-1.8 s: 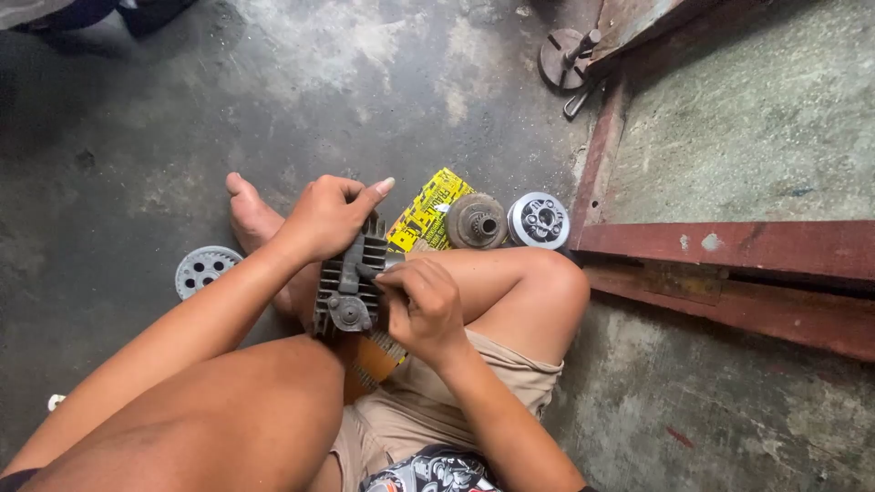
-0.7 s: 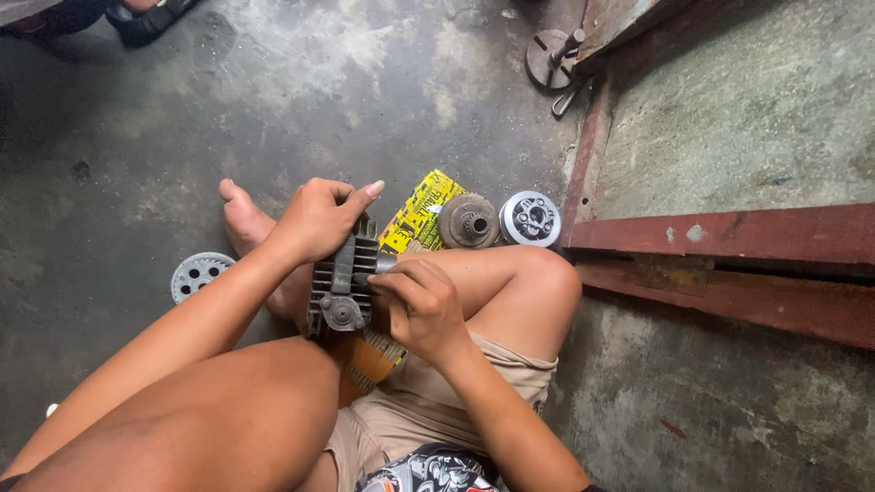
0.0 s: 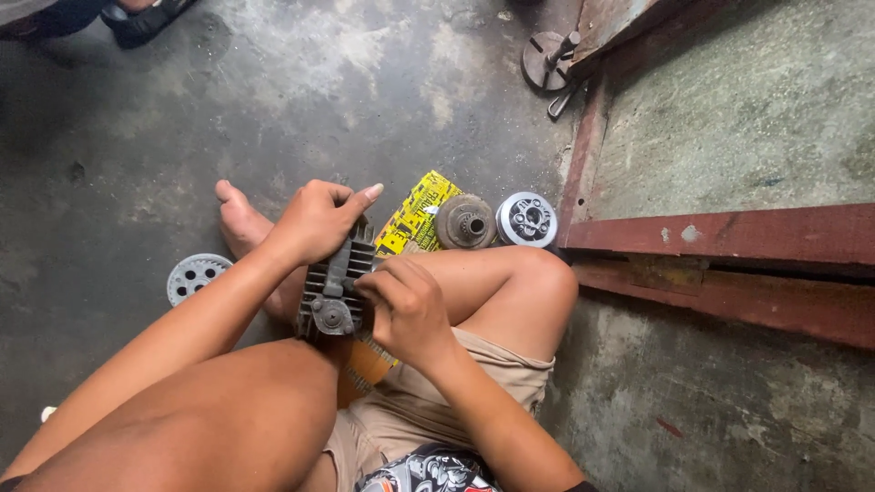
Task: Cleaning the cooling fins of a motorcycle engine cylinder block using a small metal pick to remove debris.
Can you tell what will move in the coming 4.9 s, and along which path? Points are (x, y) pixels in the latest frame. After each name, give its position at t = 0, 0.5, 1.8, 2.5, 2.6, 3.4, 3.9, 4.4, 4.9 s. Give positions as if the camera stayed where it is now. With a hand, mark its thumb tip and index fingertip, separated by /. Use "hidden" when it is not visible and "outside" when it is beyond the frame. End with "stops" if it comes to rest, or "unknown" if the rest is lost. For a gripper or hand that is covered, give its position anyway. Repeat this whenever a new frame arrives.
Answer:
small dark scraping pick: (351, 283) (361, 283) (313, 276) (319, 282) (319, 281) (314, 256) (360, 229) (352, 265) (371, 251)
left hand: (372, 193)/(353, 233) (373, 192)/(351, 233) (372, 196)/(349, 232) (369, 204)/(354, 233) (369, 208)/(353, 232) (341, 197)/(362, 211) (351, 229)/(364, 224) stops
right hand: (362, 283)/(358, 287) (371, 281)/(367, 288) (322, 283)/(318, 278) (328, 282)/(322, 282) (329, 282)/(323, 282) (324, 265)/(317, 262) (371, 238)/(364, 236) (359, 267)/(353, 267) (381, 253)/(375, 257)

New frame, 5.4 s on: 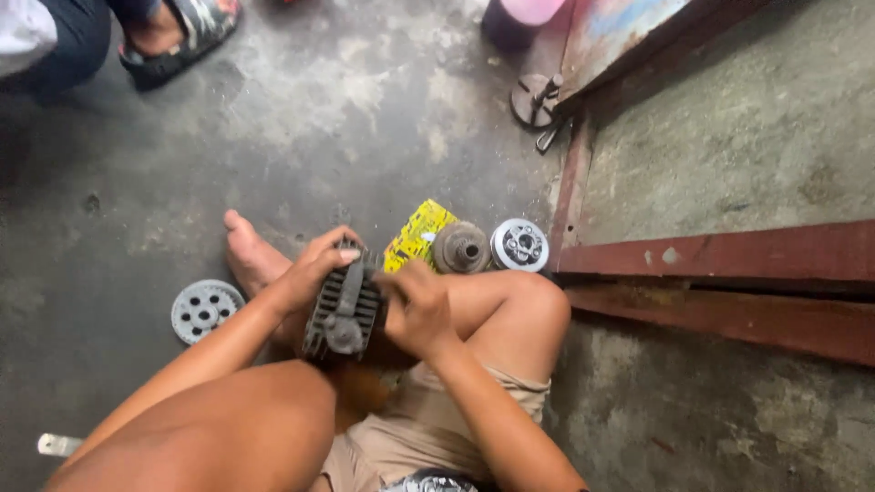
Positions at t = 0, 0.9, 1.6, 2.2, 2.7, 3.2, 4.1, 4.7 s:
finned engine cylinder block: (344, 305) (351, 295) (349, 301) (345, 287) (352, 277) (347, 280) (338, 270) (332, 280)
small dark scraping pick: (377, 277) (394, 267) (398, 249) (368, 224) (382, 221) (384, 224) (394, 235) (375, 222)
left hand: (351, 257)/(363, 252) (353, 246)/(358, 247) (355, 252)/(363, 250) (350, 233)/(344, 215) (345, 309)/(341, 232) (321, 291)/(340, 237) (298, 251)/(323, 263) (303, 248)/(289, 261)
right hand: (385, 279)/(376, 284) (392, 266)/(388, 269) (393, 247)/(391, 249) (381, 225)/(373, 229) (392, 222)/(382, 223) (396, 224)/(386, 225) (409, 234)/(403, 234) (390, 219)/(383, 221)

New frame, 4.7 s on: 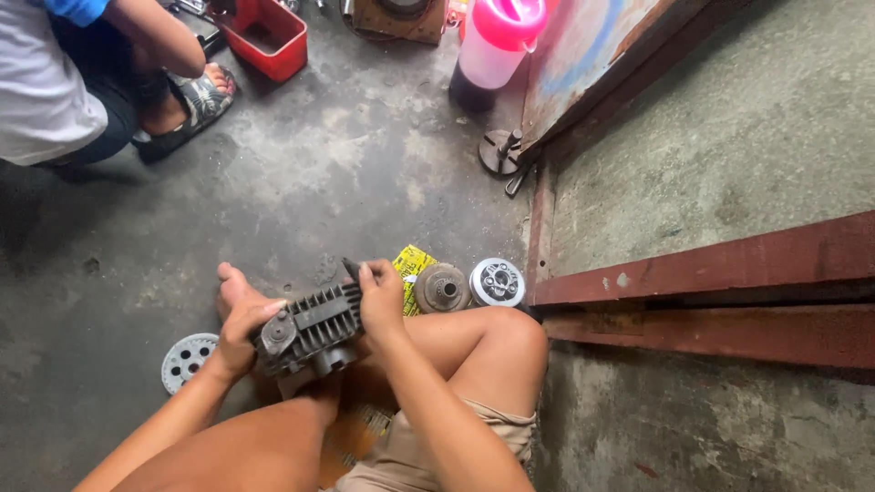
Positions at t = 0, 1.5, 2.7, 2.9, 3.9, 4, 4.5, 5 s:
finned engine cylinder block: (310, 328) (322, 324) (321, 327) (323, 322) (327, 323) (332, 324) (335, 319) (337, 314)
small dark scraping pick: (353, 269) (397, 323) (355, 322) (350, 321) (350, 331) (361, 333) (356, 334) (337, 339)
left hand: (280, 299)/(267, 312) (311, 276)/(316, 282) (343, 274)/(325, 295) (348, 273)/(326, 289) (366, 288)/(332, 295) (366, 290)/(333, 297) (372, 288)/(334, 292) (376, 285)/(328, 297)
right hand: (367, 266)/(360, 268) (391, 311)/(384, 318) (345, 320)/(345, 320) (343, 321)/(346, 321) (340, 330)/(341, 324) (352, 331)/(353, 327) (346, 330)/(347, 327) (328, 337)/(328, 330)

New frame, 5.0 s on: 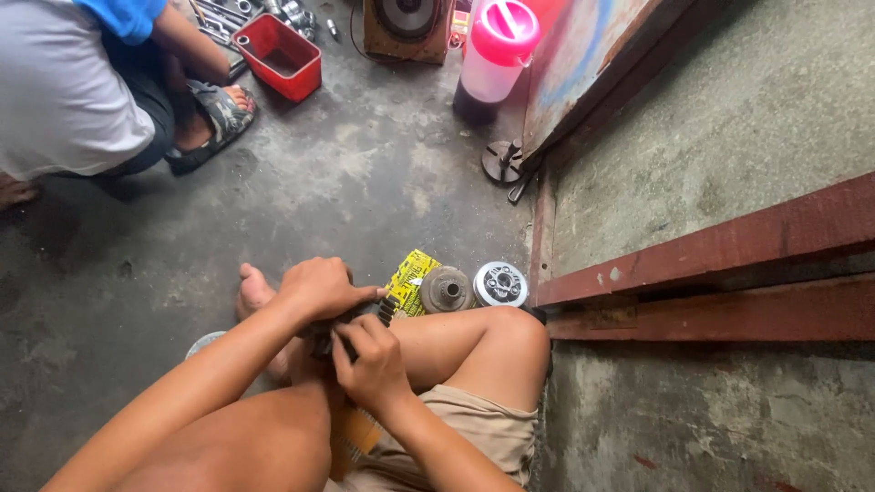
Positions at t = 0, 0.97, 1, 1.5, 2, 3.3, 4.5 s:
small dark scraping pick: (344, 342) (379, 322) (390, 321) (371, 322) (373, 330) (371, 332) (364, 302)
left hand: (382, 291)/(336, 303) (379, 293)/(343, 298) (379, 294)/(344, 298) (373, 296)/(340, 302) (375, 293)/(341, 298) (370, 277)/(338, 299) (364, 275)/(342, 297)
right hand: (336, 339)/(336, 332) (371, 320)/(373, 322) (379, 316)/(381, 318) (360, 321)/(362, 316) (362, 329)/(363, 326) (362, 333)/(361, 324) (362, 303)/(356, 305)

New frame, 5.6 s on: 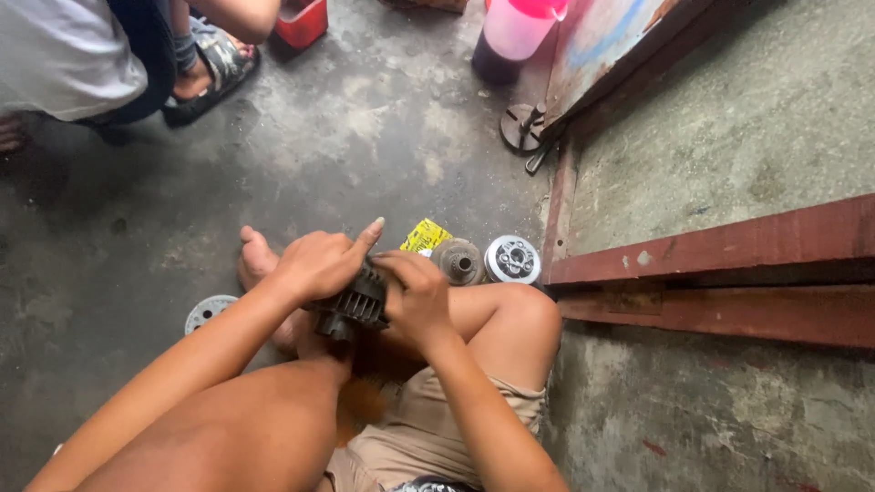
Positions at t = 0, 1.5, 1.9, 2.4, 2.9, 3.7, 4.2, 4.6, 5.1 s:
small dark scraping pick: (377, 262) (388, 282) (392, 275) (408, 295) (400, 276) (419, 287) (425, 299) (409, 278) (372, 278)
left hand: (373, 224)/(350, 275) (363, 213)/(341, 276) (370, 223)/(341, 281) (367, 222)/(340, 280) (368, 221)/(340, 278) (371, 222)/(338, 284) (366, 225)/(329, 288) (363, 224)/(334, 288) (363, 223)/(336, 284)
right hand: (384, 263)/(373, 267) (398, 290)/(389, 290) (387, 273)/(383, 273) (398, 291)/(398, 291) (390, 275)/(389, 267) (426, 300)/(430, 279) (429, 298)/(442, 278) (403, 272)/(403, 269) (382, 309)/(362, 283)

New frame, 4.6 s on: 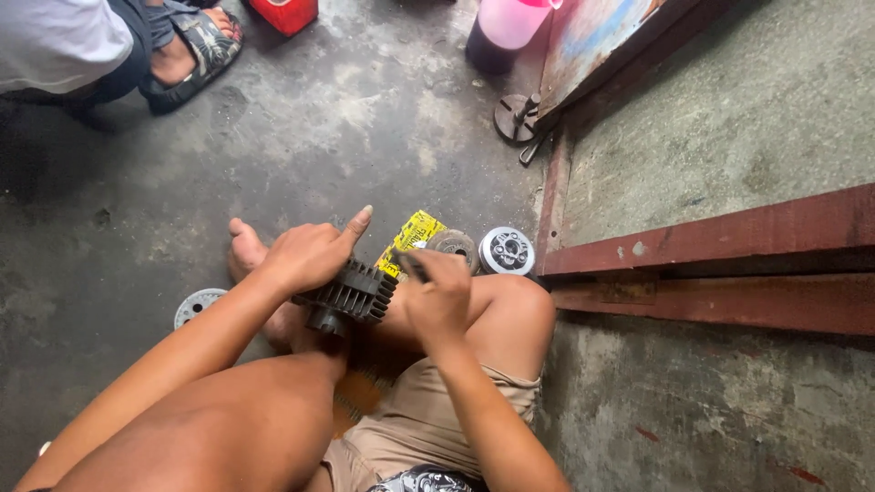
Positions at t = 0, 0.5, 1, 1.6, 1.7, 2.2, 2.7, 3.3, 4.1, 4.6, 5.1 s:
finned engine cylinder block: (347, 292) (344, 291) (334, 290) (334, 281) (325, 286) (329, 284) (324, 292) (337, 285) (339, 285) stops
small dark scraping pick: (409, 265) (371, 264) (356, 263) (360, 257) (338, 251) (349, 259) (368, 264) (391, 270) (362, 257) (360, 262) (383, 255)
left hand: (362, 210)/(333, 276) (363, 209)/(335, 272) (369, 211)/(341, 269) (328, 181)/(354, 242) (322, 183)/(355, 234) (308, 185)/(343, 233) (326, 195)/(351, 241) (315, 192)/(344, 241) (315, 189)/(348, 238) (323, 195)/(347, 244) (328, 196)/(347, 244)
right hand: (402, 259)/(403, 256) (382, 295)/(362, 270) (349, 287)/(337, 271) (371, 281)/(350, 268) (353, 277)/(333, 263) (371, 280)/(344, 273) (342, 275)/(323, 263) (403, 292)/(385, 279) (386, 276)/(364, 272) (371, 277)/(356, 263) (390, 271)/(375, 254)

